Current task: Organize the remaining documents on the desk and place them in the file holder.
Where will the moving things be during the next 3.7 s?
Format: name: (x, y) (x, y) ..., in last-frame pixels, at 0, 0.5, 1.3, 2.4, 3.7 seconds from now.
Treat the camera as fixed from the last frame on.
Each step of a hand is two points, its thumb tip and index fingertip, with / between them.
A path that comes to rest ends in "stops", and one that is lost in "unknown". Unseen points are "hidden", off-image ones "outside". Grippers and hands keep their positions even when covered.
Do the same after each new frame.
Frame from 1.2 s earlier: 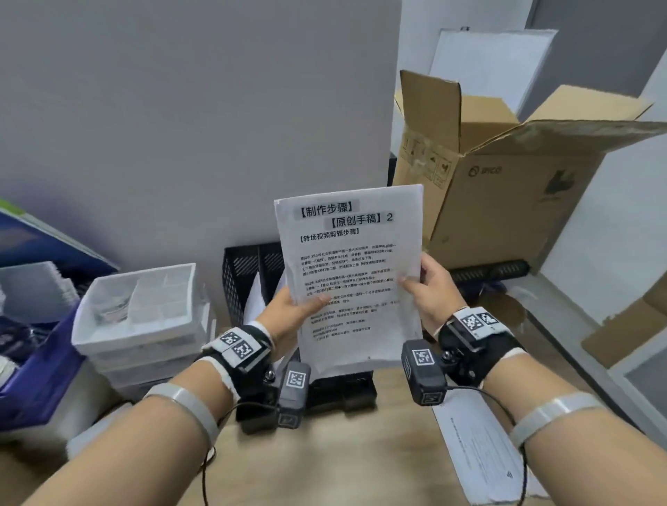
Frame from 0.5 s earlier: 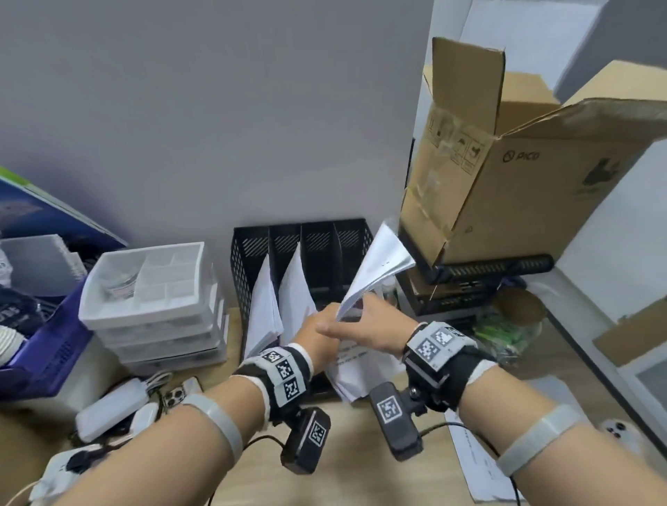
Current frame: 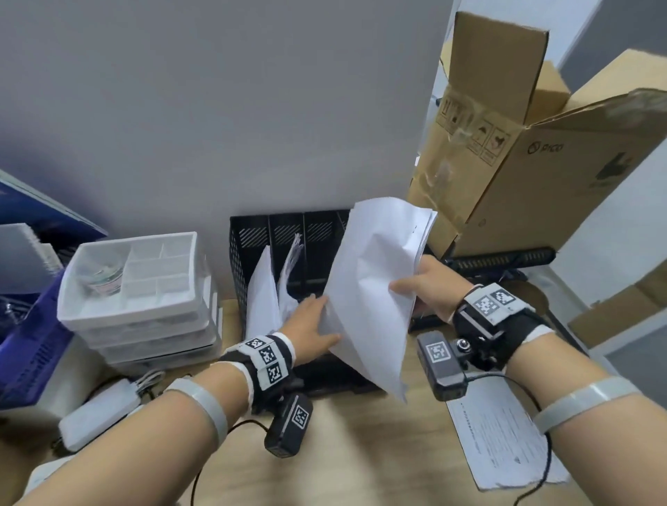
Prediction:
stapled stack of printed papers: (373, 292) (335, 259) (329, 288) stops
white printed sheet: (502, 431) (502, 431) (502, 431) (506, 408) (398, 265)
left hand: (342, 333)/(327, 292) (318, 325)/(314, 292) (375, 384)/(379, 389) (433, 413)/(424, 427) (344, 315)/(334, 278)
right hand: (395, 288)/(383, 278) (337, 269)/(342, 266) (388, 383)/(392, 362) (453, 437)/(441, 430) (426, 287)/(414, 280)

